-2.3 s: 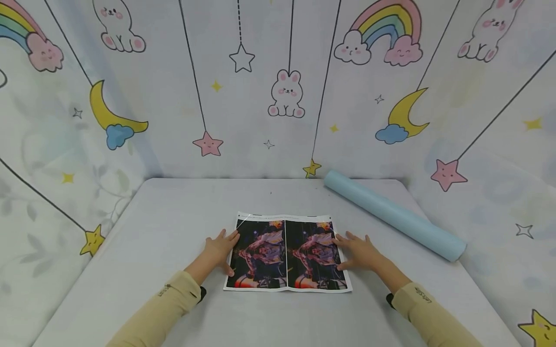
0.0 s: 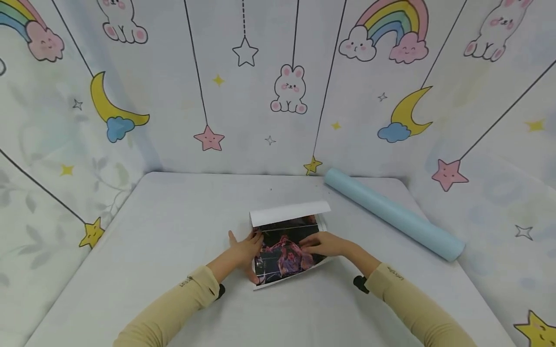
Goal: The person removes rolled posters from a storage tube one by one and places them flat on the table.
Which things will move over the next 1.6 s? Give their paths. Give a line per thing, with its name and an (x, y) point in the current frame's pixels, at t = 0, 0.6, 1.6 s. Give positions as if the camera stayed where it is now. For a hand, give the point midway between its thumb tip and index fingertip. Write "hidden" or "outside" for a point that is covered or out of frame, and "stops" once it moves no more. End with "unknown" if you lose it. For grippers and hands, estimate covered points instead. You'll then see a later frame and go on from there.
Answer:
left hand: (262, 261) (261, 276) (261, 273)
right hand: (303, 248) (308, 231) (315, 223)

